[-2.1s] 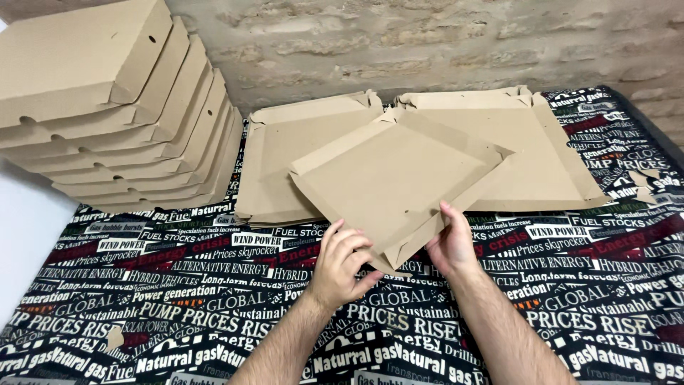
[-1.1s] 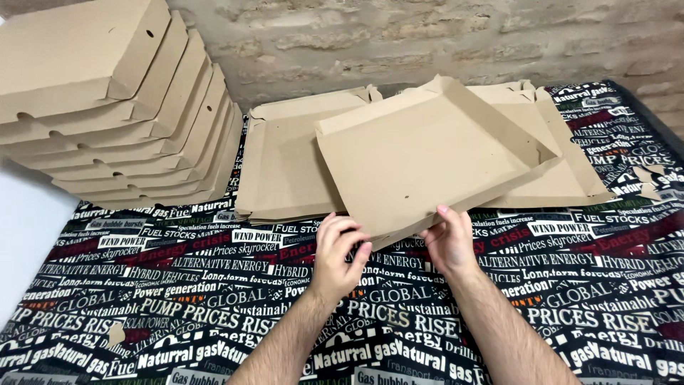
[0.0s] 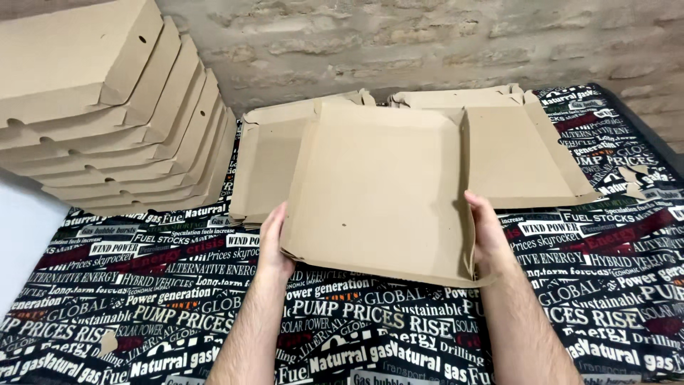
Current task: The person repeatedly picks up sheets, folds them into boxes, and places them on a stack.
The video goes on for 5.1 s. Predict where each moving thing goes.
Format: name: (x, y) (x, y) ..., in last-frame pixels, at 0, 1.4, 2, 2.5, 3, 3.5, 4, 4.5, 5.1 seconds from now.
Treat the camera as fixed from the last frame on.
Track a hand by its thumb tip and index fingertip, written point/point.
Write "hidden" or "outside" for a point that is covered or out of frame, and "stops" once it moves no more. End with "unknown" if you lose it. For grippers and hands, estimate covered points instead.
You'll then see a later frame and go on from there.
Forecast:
cardboard pizza box base: (382, 190) (414, 147) (393, 177) (399, 183) (415, 167) (418, 159) (416, 157) (386, 164) (408, 151)
left hand: (290, 209)/(289, 201) (337, 223)/(322, 211) (297, 213)/(298, 209) (274, 209)/(283, 209) (378, 262)/(361, 250) (372, 252)/(368, 250) (340, 232)/(324, 208) (298, 214)/(298, 202) (299, 216)/(293, 211)
right hand: (459, 186)/(449, 189) (430, 213)/(434, 201) (536, 193)/(477, 164) (473, 189)/(464, 190) (443, 201)/(444, 197) (434, 204)/(438, 197) (443, 208)/(446, 202) (522, 209)/(471, 168) (453, 199)/(460, 188)

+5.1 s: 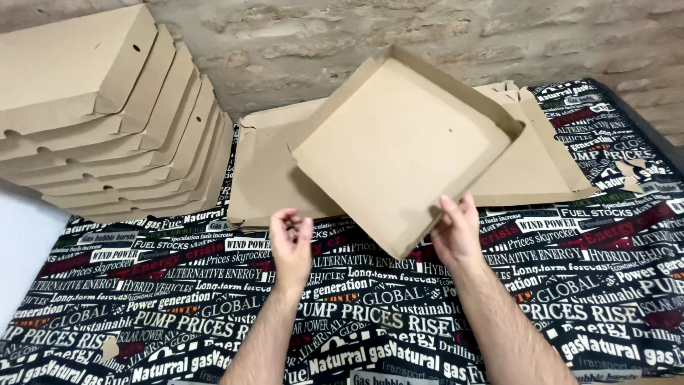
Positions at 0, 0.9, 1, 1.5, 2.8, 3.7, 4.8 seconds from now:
cardboard pizza box base: (403, 150) (407, 161) (407, 156) (405, 150) (315, 184) stops
cardboard pizza box lid: (529, 158) (529, 158) (529, 158) (529, 158) (529, 158) (488, 166) (491, 164)
left hand: (296, 217)/(290, 212) (372, 253)/(370, 251) (372, 250)/(369, 250) (373, 251)/(369, 250) (320, 239)/(304, 227) (372, 238)/(373, 234) (411, 200)/(414, 197)
right hand: (449, 197)/(456, 185) (432, 200)/(440, 196) (426, 202)/(437, 195) (417, 207)/(432, 195) (391, 238)/(390, 221) (439, 211)/(448, 190) (455, 198)/(455, 192)

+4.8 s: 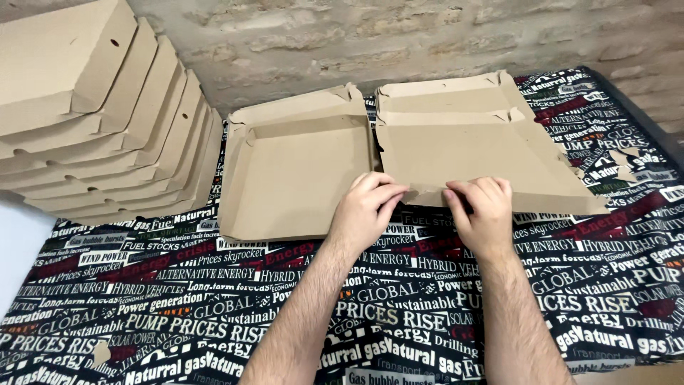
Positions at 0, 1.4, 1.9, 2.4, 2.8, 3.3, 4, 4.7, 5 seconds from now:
cardboard pizza box lid: (470, 163) (447, 131) (390, 179) (396, 149) (435, 147) (439, 141) (432, 146) (429, 139) (431, 139)
left hand: (403, 194)/(405, 192) (366, 195)/(363, 185) (269, 215)/(268, 213) (306, 209)/(300, 188) (370, 241)/(367, 236) (361, 229)/(358, 230) (370, 238)/(362, 232) (371, 237)/(370, 239) (371, 237)/(367, 238)
right hand: (447, 191)/(447, 185) (406, 217)/(410, 218) (475, 182)/(453, 184) (462, 183)/(457, 183) (458, 187)/(462, 180) stops

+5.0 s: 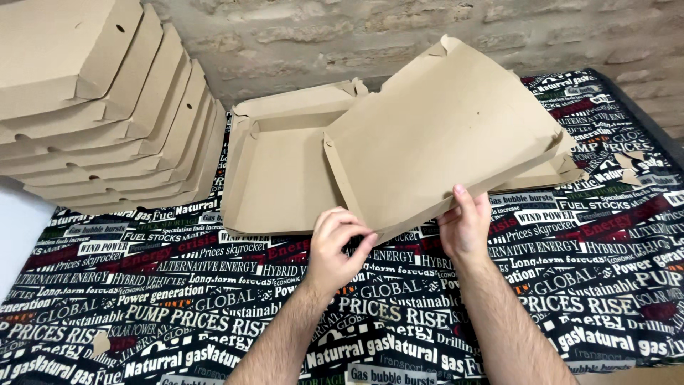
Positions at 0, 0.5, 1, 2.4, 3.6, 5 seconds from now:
cardboard pizza box lid: (440, 137) (412, 138) (401, 153) (391, 185) (425, 150) (404, 154)
left hand: (375, 235)/(372, 235) (340, 210)/(320, 192) (293, 202)/(285, 183) (287, 196)/(286, 183) (388, 242)/(384, 241) (304, 207)/(298, 189)
right hand: (460, 187)/(465, 178) (455, 190)/(454, 181) (566, 191)/(487, 145) (477, 176)/(475, 179) (468, 180)/(470, 182) (573, 191)/(503, 140)

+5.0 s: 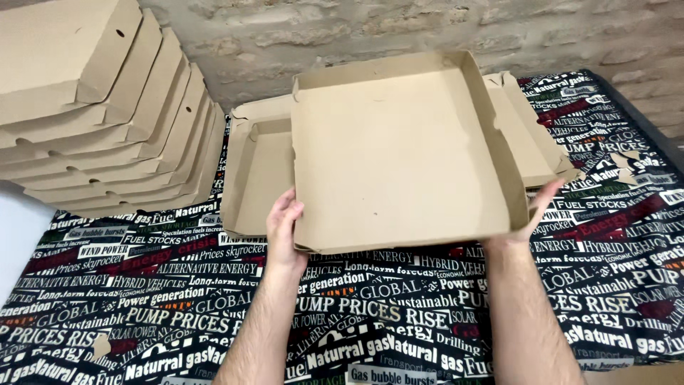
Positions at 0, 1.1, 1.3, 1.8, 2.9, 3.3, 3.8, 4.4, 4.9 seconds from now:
cardboard pizza box lid: (401, 155) (419, 147) (419, 146) (418, 139) (475, 65) (385, 72) (296, 137) (301, 153) (304, 167)
left hand: (303, 208)/(296, 190) (392, 249)/(380, 246) (386, 247)/(380, 249) (389, 247)/(384, 251) (251, 242)/(239, 223) (259, 245)/(249, 236) (259, 247)/(250, 239) (262, 247)/(253, 237) (258, 247)/(234, 236)
right hand: (567, 190)/(499, 140) (469, 182)/(462, 181) (468, 185)/(461, 182) (463, 192)/(461, 189) (486, 102)/(499, 88) (409, 102)/(424, 75) (325, 150)/(317, 123) (312, 188)/(297, 160) (312, 217)/(296, 193)

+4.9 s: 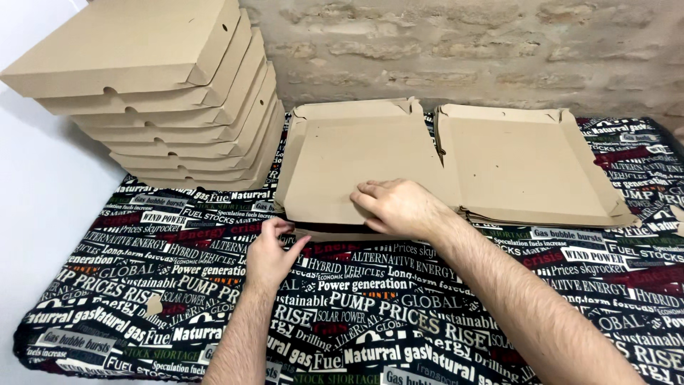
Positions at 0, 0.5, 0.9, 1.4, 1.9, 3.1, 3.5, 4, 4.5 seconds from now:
cardboard pizza box lid: (366, 171) (369, 180) (369, 182) (370, 181) (367, 182) (238, 14) (115, 24) (122, 11) (108, 1)
left hand: (306, 240)/(285, 225) (306, 249)/(302, 212) (308, 249)/(302, 212) (307, 248)/(300, 211) (297, 229)/(286, 212) (189, 86)/(183, 100) (43, 50)/(42, 57) (104, 36)/(55, 55) (166, 61)/(98, 48)
right hand: (365, 220)/(354, 194) (370, 245)/(355, 221) (464, 200)/(462, 196) (443, 234)/(447, 227) (433, 222)/(439, 231) (461, 205)/(437, 226) (453, 209)/(432, 234) (445, 214)/(424, 240) (429, 225)/(415, 246)

